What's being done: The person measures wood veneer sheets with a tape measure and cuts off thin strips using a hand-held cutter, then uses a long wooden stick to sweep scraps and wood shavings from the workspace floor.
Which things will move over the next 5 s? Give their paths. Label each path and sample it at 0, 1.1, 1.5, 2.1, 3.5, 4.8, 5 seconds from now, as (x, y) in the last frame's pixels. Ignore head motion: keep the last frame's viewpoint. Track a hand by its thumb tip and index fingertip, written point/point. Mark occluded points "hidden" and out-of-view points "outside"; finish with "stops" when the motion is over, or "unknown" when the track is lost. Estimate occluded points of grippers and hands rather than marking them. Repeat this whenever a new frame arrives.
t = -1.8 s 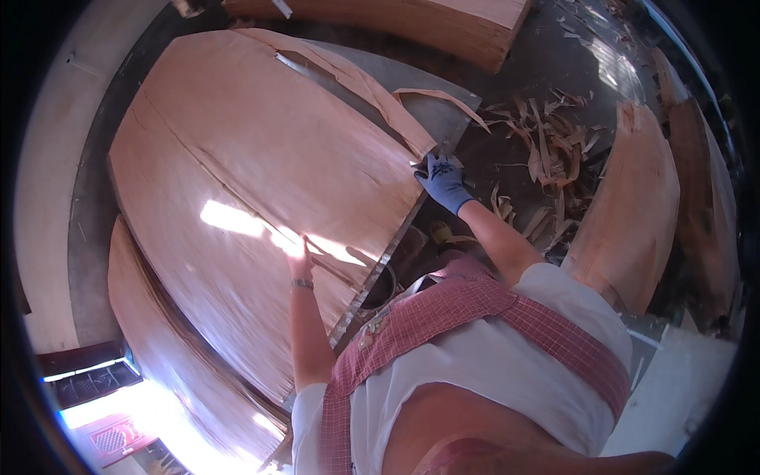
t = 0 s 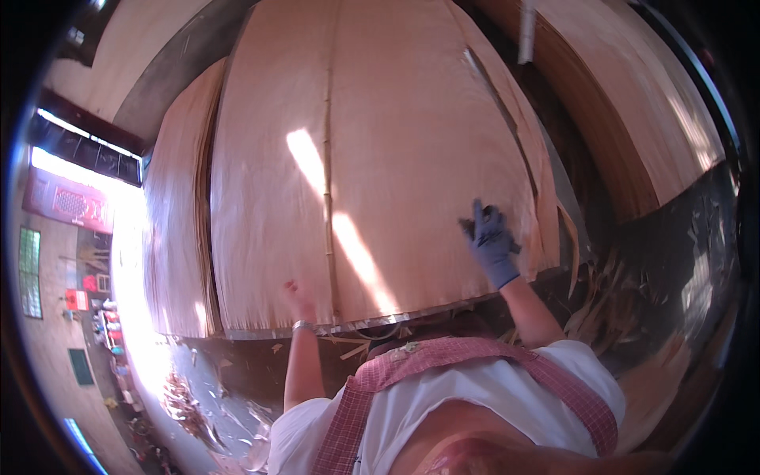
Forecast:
long bamboo stick: (328, 166) (390, 113) (387, 101) (368, 109) (397, 112) (421, 129) (421, 129)
large split wood veneer sheet: (368, 166) (316, 154) (324, 156) (332, 154) (343, 149) (371, 165) (377, 139)
small hand-held cutter: (475, 226) hidden hidden hidden hidden (456, 242) (521, 220)
left hand: (302, 279)/(297, 279) (267, 296)/(270, 300) (267, 294)/(271, 297) (271, 294)/(274, 293) (269, 292)/(272, 297) (261, 293)/(268, 298) (264, 273)/(268, 276)
right hand: (465, 225)/(479, 202) (446, 248)/(457, 246) (450, 249)/(468, 242) (449, 242)/(460, 235) (461, 247)/(478, 243) (453, 246)/(472, 236) (508, 211)/(519, 208)

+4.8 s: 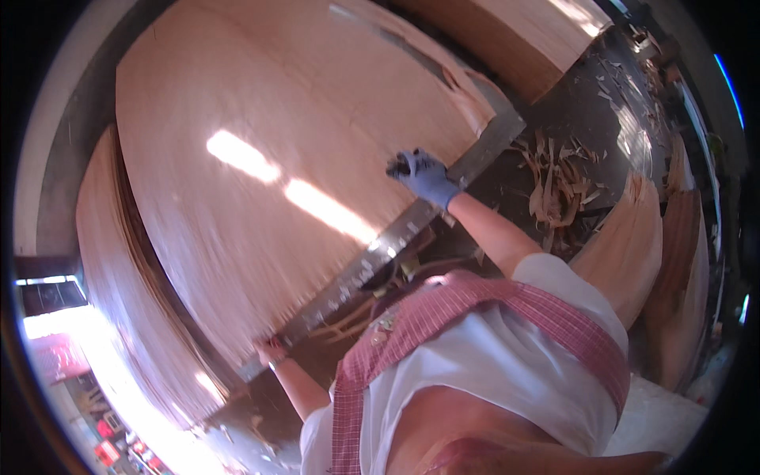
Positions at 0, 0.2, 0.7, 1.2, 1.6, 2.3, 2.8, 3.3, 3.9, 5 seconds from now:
large split wood veneer sheet: (285, 148) (281, 120) stops
small hand-held cutter: (398, 167) (443, 115) outside outside (606, 59) (567, 143) (486, 217) hidden hidden (557, 116)
white perforated tape strip: hidden outside outside outside (465, 20) (513, 187) (508, 212) (421, 272) (345, 317) (502, 145)
left hand: (253, 336)/(262, 336) (245, 311)/(249, 312) outside (441, 111)/(437, 102) outside (553, 160)/(529, 152) (482, 230)/(475, 233) (377, 271)/(370, 280) (325, 347)/(319, 353) (469, 146)/(464, 145)
right hand: (397, 171)/(408, 155) (428, 113)/(435, 108) outside unknown

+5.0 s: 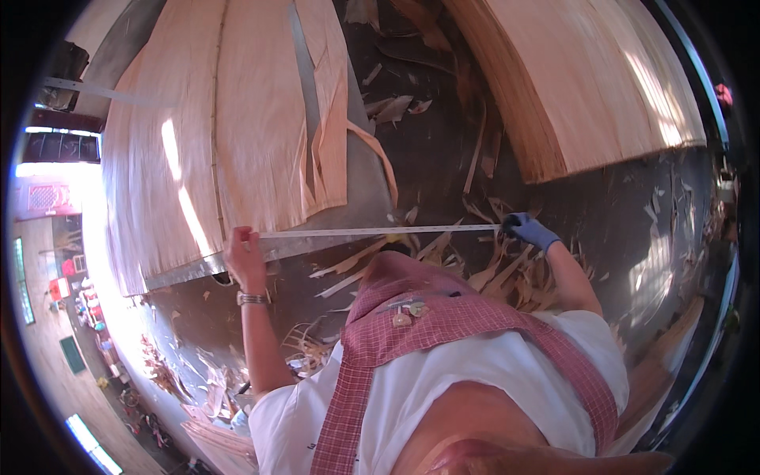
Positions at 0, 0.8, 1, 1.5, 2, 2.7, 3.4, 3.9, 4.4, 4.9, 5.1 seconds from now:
small hand-held cutter: (508, 228) (425, 86) (408, 83) (379, 99) (351, 90) (332, 78) (311, 66) (313, 57) (312, 44) (319, 42) (326, 26)
white perforated tape strip: (380, 230) (407, 97) (408, 96) hidden hidden hidden hidden (340, 70) (339, 52) (352, 44) (357, 34)
thin wood veneer strip: (378, 148) (362, 134) (358, 142) (363, 116) (324, 96) (312, 94) (310, 84) (313, 102) (305, 94) (315, 99) (335, 87)
left hand: (262, 233)/(257, 231) (380, 145)/(368, 157) (370, 148)/(364, 160) (367, 121)/(372, 125) (311, 113)/(306, 120) (317, 116)/(322, 122) (324, 106)/(301, 114) (344, 167)/(317, 189) unknown
right hand: (509, 228)/(505, 222) (428, 90)/(419, 88) (407, 87)/(398, 88) (385, 105)/(385, 114) (357, 85)/(349, 85) (376, 73)/(357, 75) (309, 80)/(312, 79) (303, 70)/(313, 65) (309, 60)/(314, 59) (325, 52)/(328, 53) (328, 38)/(330, 37)

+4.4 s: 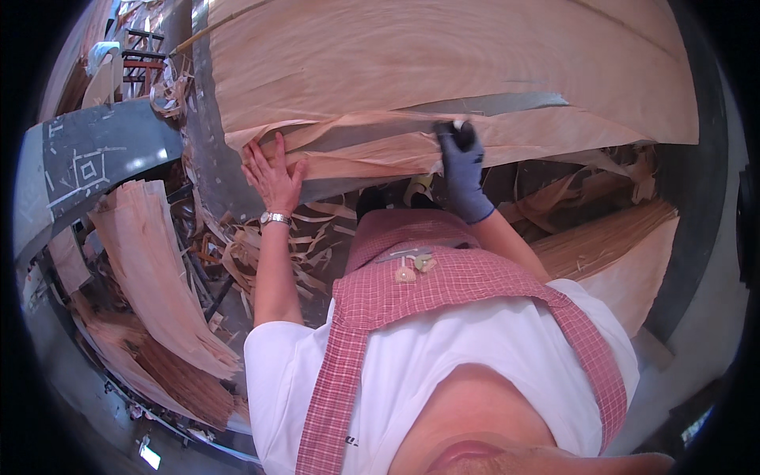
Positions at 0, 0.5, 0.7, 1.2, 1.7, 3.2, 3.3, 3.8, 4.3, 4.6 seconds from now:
small hand-held cutter: (461, 131) (474, 131) (502, 140) (422, 168) (357, 139) (329, 118) (336, 114) (341, 110) stops
white perforated tape strip: (435, 169) (458, 174) (478, 178) (443, 205) (345, 137) (327, 141) (338, 147) (349, 159) stops
thin wood veneer strip: (380, 116) (388, 116) (408, 137) (382, 94) (420, 112) (402, 111) stops
right hand: (431, 127)/(438, 127) (454, 138)/(456, 137) (481, 140)/(486, 140) (415, 171)/(415, 158) (371, 136)/(359, 118) (319, 132)/(319, 133) (321, 128)/(321, 130) (324, 126)/(326, 128) stops

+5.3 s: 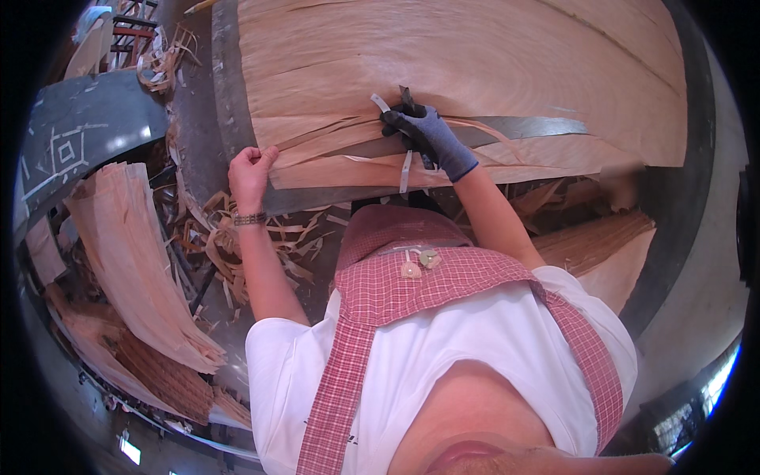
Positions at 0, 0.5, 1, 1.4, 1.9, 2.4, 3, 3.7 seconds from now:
small hand-held cutter: (408, 102) (406, 103) (406, 102) (409, 100) (421, 102) (378, 109) (390, 116) (386, 128)
white perforated tape strip: (406, 160) (410, 162) (409, 162) (410, 163) (415, 164) (392, 168) (395, 167) (412, 178)
left hand: (274, 147)/(265, 158) (272, 148)/(254, 147) (331, 135)/(327, 118) (329, 136)/(332, 123) (329, 140)/(338, 122) (332, 136)/(349, 114) (343, 141)/(353, 121) (350, 143)/(366, 123)
right hand: (389, 114)/(387, 119) (389, 115)/(389, 121) (389, 115)/(389, 120) (393, 113)/(390, 119) (400, 116)/(397, 122) (361, 122)/(359, 131) (374, 131)/(379, 140) (387, 140)/(397, 135)

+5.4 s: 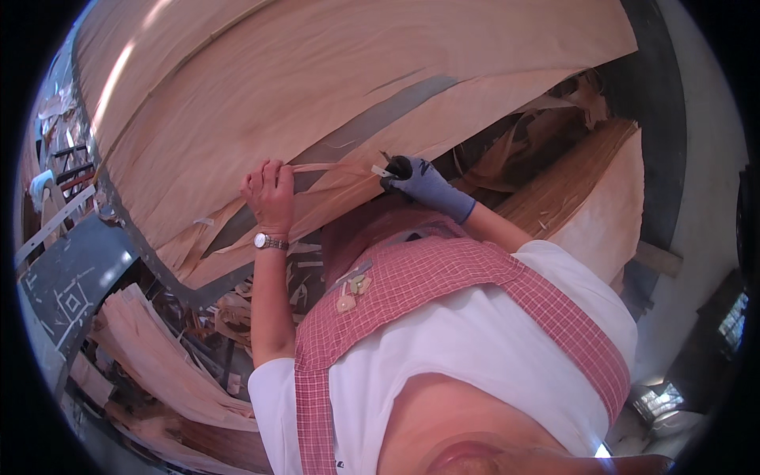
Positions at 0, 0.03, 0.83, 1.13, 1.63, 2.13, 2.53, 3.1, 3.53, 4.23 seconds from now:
small hand-held cutter: (393, 164) (394, 164) (375, 176) (420, 165) (513, 141) (616, 102) outside outside outside outside
white perforated tape strip: (381, 172) (382, 172) (357, 185) (403, 164) (501, 139) (603, 121) (624, 13) outside outside outside
left hand: (287, 170)/(288, 169) (287, 170)/(287, 169) (308, 187)/(294, 169) (347, 167)/(330, 134) (504, 133)/(498, 131) (596, 79)/(591, 65) outside outside outside outside
right hand: (384, 181)/(394, 178) (384, 181)/(393, 179) (372, 190)/(371, 188) (418, 175)/(413, 166) (509, 152)/(505, 144) (614, 106)/(616, 96) outside outside outside outside

